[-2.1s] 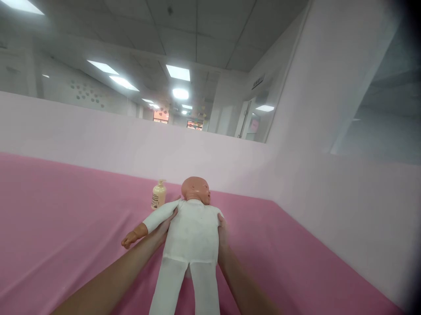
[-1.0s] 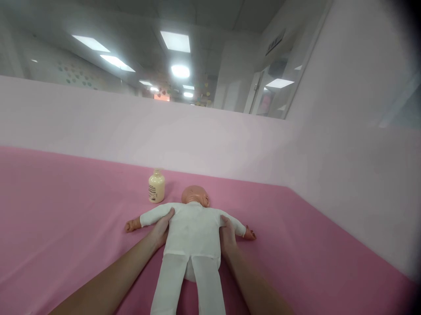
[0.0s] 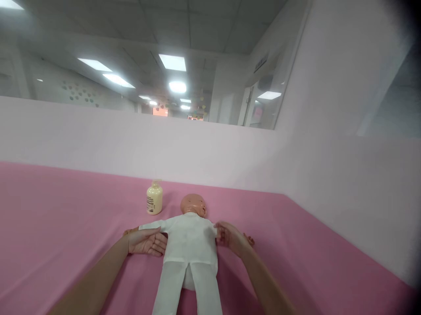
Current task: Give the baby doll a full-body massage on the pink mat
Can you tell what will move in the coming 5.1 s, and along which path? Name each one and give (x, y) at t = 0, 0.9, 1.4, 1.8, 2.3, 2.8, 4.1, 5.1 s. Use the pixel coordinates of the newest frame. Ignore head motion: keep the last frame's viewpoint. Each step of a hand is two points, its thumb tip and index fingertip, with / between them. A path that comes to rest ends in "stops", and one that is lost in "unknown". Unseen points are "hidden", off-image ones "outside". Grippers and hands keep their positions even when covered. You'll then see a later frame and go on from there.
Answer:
left hand: (163, 226)/(167, 242) (158, 183)/(164, 184) (202, 192)/(207, 188) (194, 201)/(190, 192) (185, 199)/(187, 193) (186, 199)/(188, 194) (185, 200)/(182, 192) (185, 200)/(188, 195)
right hand: (220, 221)/(216, 229) (197, 242)/(189, 239) (197, 190)/(201, 180) (195, 200)/(197, 197) (191, 200)/(191, 192) stops

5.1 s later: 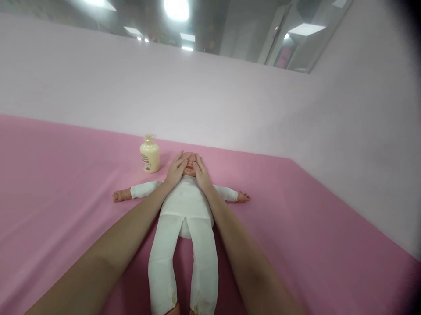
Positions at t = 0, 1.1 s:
left hand: (187, 160)/(190, 154) (186, 160)/(182, 152)

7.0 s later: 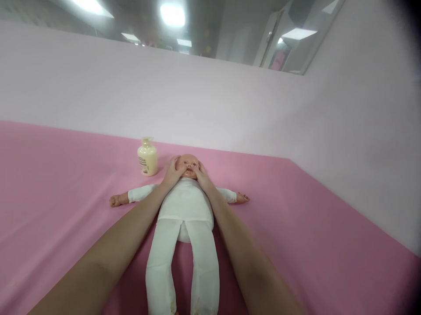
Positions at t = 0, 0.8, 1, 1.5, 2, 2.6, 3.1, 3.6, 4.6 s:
left hand: (186, 165)/(181, 156) (187, 165)/(181, 156) (186, 165)/(181, 156) (186, 165)/(181, 156) (186, 165)/(182, 156) (186, 164)/(182, 156) (177, 159)/(180, 157) (185, 163)/(180, 156) (176, 159)/(180, 155)

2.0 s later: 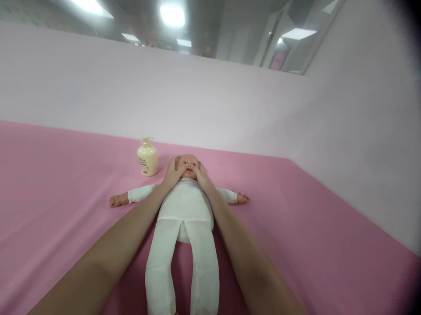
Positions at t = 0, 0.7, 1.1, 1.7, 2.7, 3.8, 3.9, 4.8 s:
left hand: (186, 165)/(181, 156) (186, 164)/(182, 156) (177, 159)/(180, 157) (185, 163)/(180, 156) (176, 159)/(180, 155) (175, 159)/(180, 156) (175, 159)/(180, 155) (189, 168)/(180, 155)
right hand: (192, 165)/(195, 158) (192, 163)/(194, 159) (199, 163)/(195, 160) (194, 165)/(193, 163) (197, 164)/(193, 162) (200, 164)/(193, 166) (200, 165)/(193, 166) (190, 168)/(193, 162)

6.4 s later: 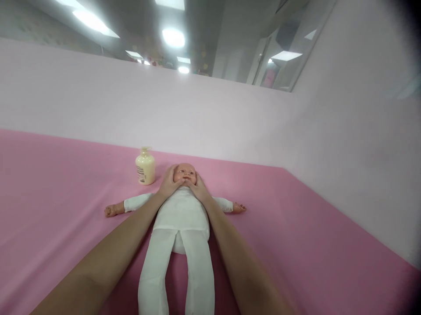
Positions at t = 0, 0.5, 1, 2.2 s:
left hand: (184, 178)/(178, 164) (179, 171)/(179, 164) stops
right hand: (185, 178)/(190, 169) (197, 172)/(193, 169) (194, 178)/(192, 168) unknown

